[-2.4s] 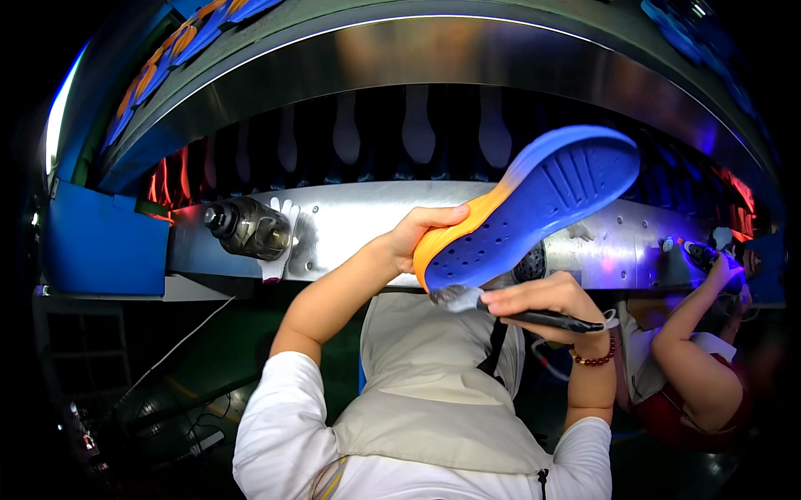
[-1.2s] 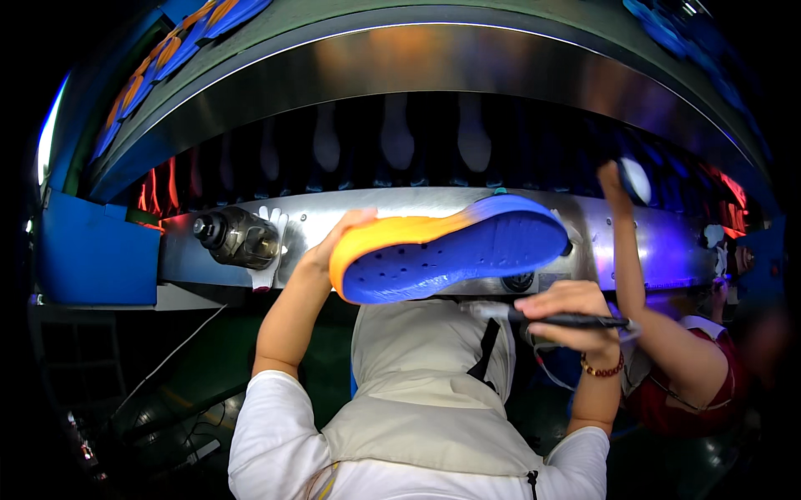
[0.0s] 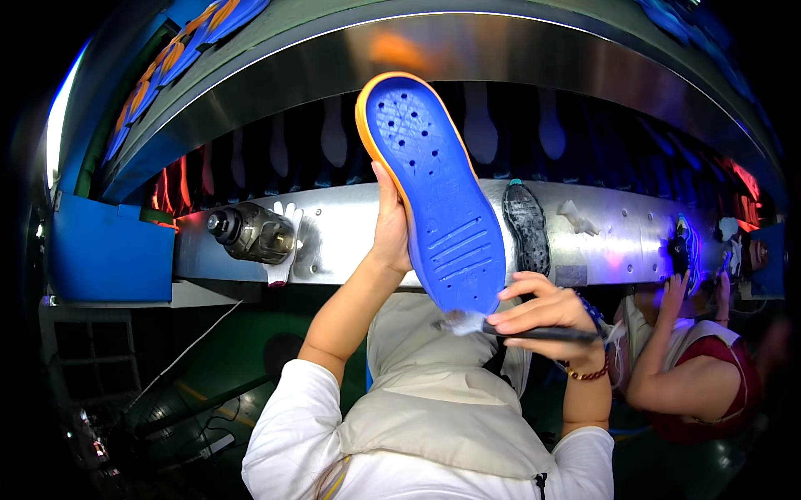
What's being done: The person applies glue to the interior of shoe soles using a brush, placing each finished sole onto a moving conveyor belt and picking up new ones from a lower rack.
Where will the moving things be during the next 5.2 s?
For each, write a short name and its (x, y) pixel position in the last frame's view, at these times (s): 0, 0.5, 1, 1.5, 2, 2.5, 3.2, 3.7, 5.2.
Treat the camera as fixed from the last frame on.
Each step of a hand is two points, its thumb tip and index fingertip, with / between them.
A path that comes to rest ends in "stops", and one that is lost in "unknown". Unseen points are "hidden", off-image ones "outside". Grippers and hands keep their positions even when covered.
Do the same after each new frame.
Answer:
blue and orange shoe sole: (434, 200) (484, 156) (502, 149) (511, 256) (489, 261) (510, 222) (459, 71) outside outside
blue and orange shoe sole: hidden hidden hidden hidden hidden hidden outside outside (510, 226)
black-handled glue brush: (519, 330) (514, 310) (529, 291) (547, 319) (576, 308) (560, 239) (583, 259) (560, 249) (569, 227)
left hand: (368, 165)/(448, 153) (407, 195)/(462, 178) (412, 169)/(475, 157) (486, 216)/(507, 238) (468, 231)/(478, 243) (460, 205)/(495, 217) (332, 83)/(402, 61) outside (466, 203)/(531, 221)
right hand: (508, 346)/(501, 327) (513, 322)/(514, 305) (515, 308)/(512, 287) (528, 330)/(518, 317) (560, 310)/(545, 298) (555, 244)/(541, 226) (597, 270)/(583, 248) (572, 251)/(562, 238) (570, 235)/(566, 217)

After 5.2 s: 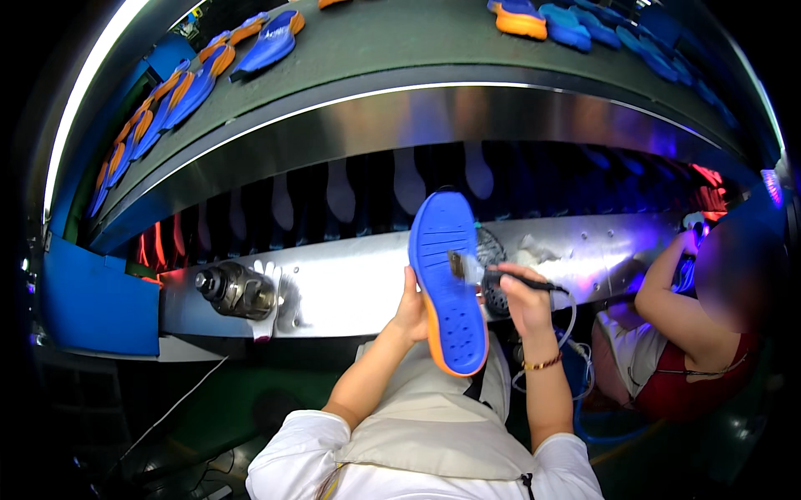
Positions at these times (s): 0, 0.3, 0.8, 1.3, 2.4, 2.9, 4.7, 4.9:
blue and orange shoe sole: (448, 282) (459, 290) (443, 285) (430, 253) (428, 185) (498, 272) (390, 251) (381, 234)
black-handled glue brush: (503, 275) (492, 241) (495, 265) (495, 319) (504, 288) (516, 329) (484, 333) (479, 339)
left hand: (408, 265)/(469, 273) (419, 262)/(482, 267) (395, 258)/(467, 263) (372, 240)/(452, 229) (363, 233)/(448, 202) (457, 261)/(478, 269) (324, 222)/(403, 205) (311, 212)/(393, 187)
right hand: (505, 282)/(499, 266) (477, 242)/(476, 233) (485, 271)/(480, 258) (485, 332)/(473, 317) (511, 295)/(504, 278) (509, 342)/(497, 332) (471, 345)/(464, 330) (470, 350)/(459, 337)

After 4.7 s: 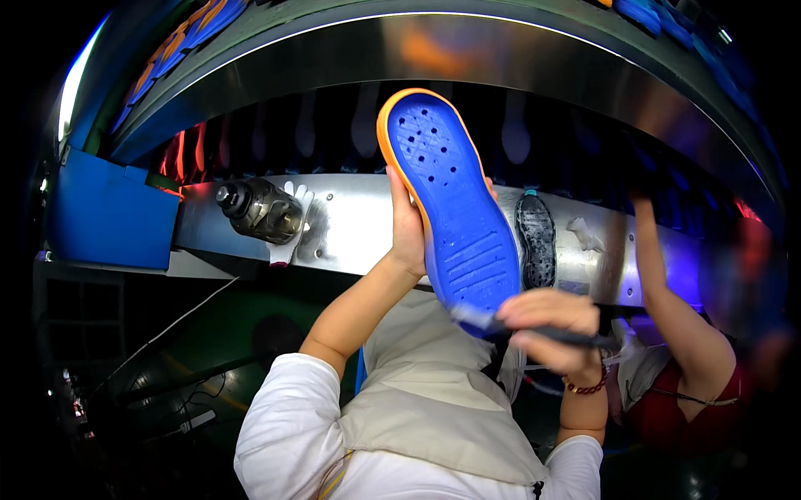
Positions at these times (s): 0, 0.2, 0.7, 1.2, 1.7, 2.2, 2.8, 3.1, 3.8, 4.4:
blue and orange shoe sole: (453, 212) (446, 191) (492, 146) (519, 143) (527, 264) (509, 260) (517, 224) outside outside outside
black-handled glue brush: (532, 329) (524, 333) (523, 318) (549, 304) (550, 336) (585, 307) (569, 311) (605, 300) (547, 275) (558, 274)
left hand: (385, 166)/(476, 165) (371, 152)/(468, 143) (423, 191)/(486, 176) (439, 156)/(499, 155) (503, 223)/(506, 251) (487, 221)/(490, 247) (454, 217)/(490, 215) outside (513, 6)/(495, 9) (526, 9)/(521, 14)
right hand: (515, 339)/(512, 321) (510, 342)/(504, 326) (513, 325)/(512, 308) (531, 312)/(531, 294) (532, 342)/(524, 328) (568, 315)/(558, 296) (573, 315)/(562, 304) (607, 289)/(597, 272) (552, 271)/(544, 260) (566, 269)/(557, 260)

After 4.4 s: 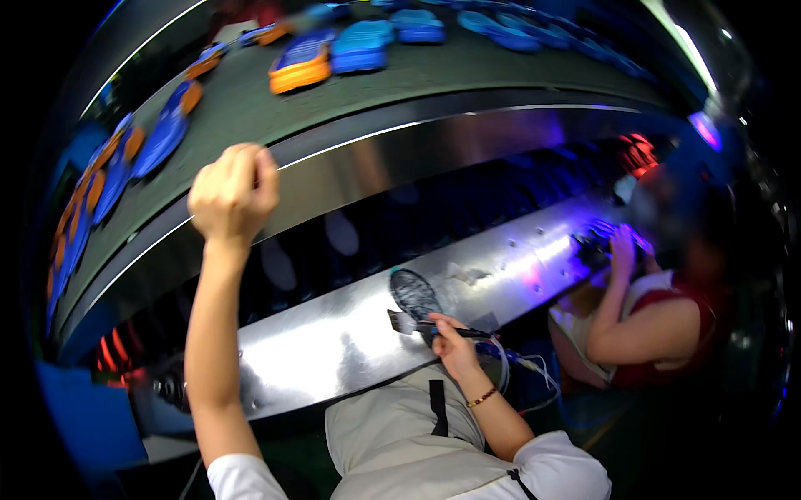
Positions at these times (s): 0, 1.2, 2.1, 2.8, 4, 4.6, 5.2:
black-handled glue brush: (438, 327) (447, 319) (446, 317) (449, 318) (446, 315) (451, 314) (461, 314)
left hand: (258, 150)/(258, 155) (214, 196)/(225, 190) (220, 197)/(230, 192) (233, 186)/(242, 190) (235, 189)/(240, 189) (241, 182)/(247, 183) (253, 184)/(257, 183)
right hand: (441, 320)/(431, 316) (448, 310)/(442, 305) (445, 311)/(439, 307) (449, 310)/(442, 306) (448, 310)/(441, 305) (454, 307)/(447, 301) (460, 304)/(453, 300)

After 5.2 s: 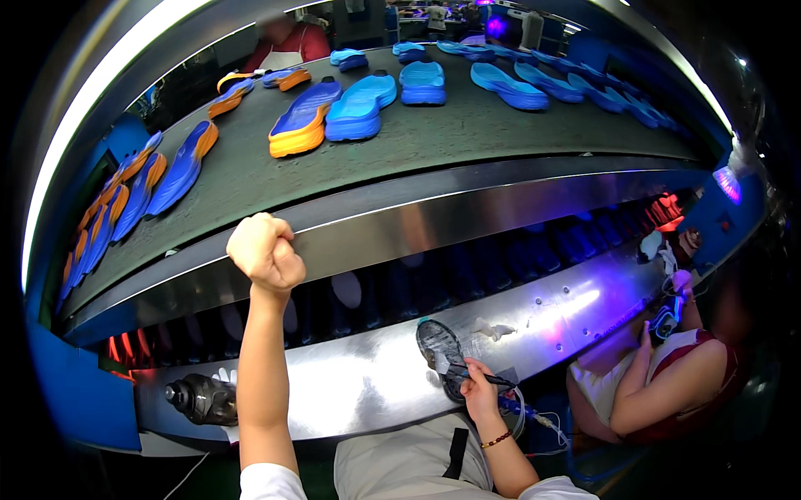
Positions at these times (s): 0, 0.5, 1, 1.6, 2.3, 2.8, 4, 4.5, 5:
blue and orange shoe sole: (304, 119) (304, 119) (304, 119) (304, 119) (304, 119) (304, 119) (358, 114) (364, 363) (432, 382)
black-handled glue brush: (473, 374) (474, 376) (466, 374) (471, 377) (473, 360) (470, 355) (482, 372) (513, 371) (468, 349)
left hand: (281, 238)/(285, 237) (281, 235)/(287, 234) (272, 229)/(280, 229) (257, 193)/(257, 175) (252, 204)/(251, 186) (255, 201)/(255, 180) (333, 132)/(325, 123) (332, 390)/(389, 365) (379, 357)/(451, 358)
right hand: (473, 365)/(466, 359) (473, 368)/(466, 362) (471, 366)/(464, 361) (475, 369)/(465, 365) (472, 352)/(464, 349) (469, 347)/(461, 344) (482, 366)/(475, 362) (499, 367)/(498, 355) (466, 349)/(460, 338)

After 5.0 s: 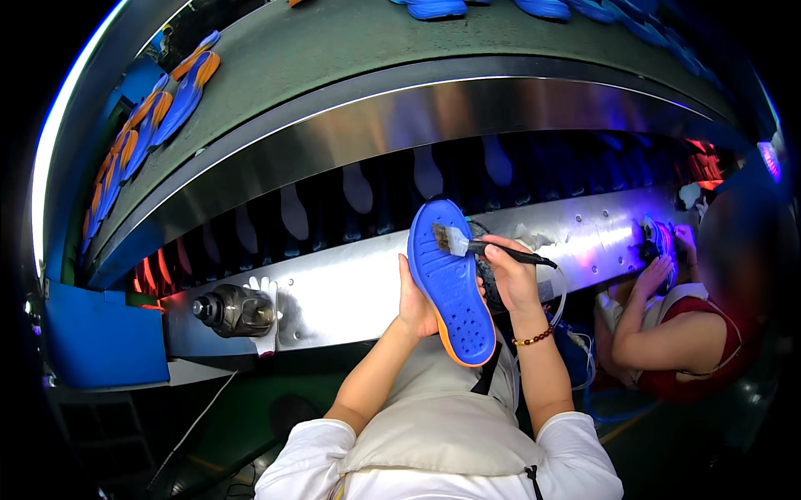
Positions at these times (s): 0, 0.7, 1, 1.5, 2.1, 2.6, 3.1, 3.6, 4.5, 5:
blue and orange shoe sole: (451, 282) (426, 274) (448, 275) (412, 239) (384, 224) (390, 213) (397, 203) (450, 180) (482, 272) (473, 258)
black-handled glue brush: (491, 250) (492, 306) (485, 295) (498, 297) (520, 307) (509, 305) (502, 283) (500, 302) (548, 311) (540, 280)
left hand: (397, 254)/(472, 259) (376, 245)/(445, 247) (395, 241)/(454, 238) (355, 241)/(441, 215) (313, 236)/(398, 191) (314, 224)/(406, 182) (314, 215)/(418, 175) (391, 227)/(444, 212) (440, 245)/(459, 260) (415, 237)/(442, 249)
right hand: (488, 250)/(484, 238) (476, 313)/(469, 300) (474, 306)/(465, 292) (484, 306)/(475, 291) (500, 316)/(491, 301) (490, 314)/(484, 298) (491, 299)/(486, 278) (488, 316)/(480, 297) (534, 323)/(524, 309) (533, 291)/(526, 276)

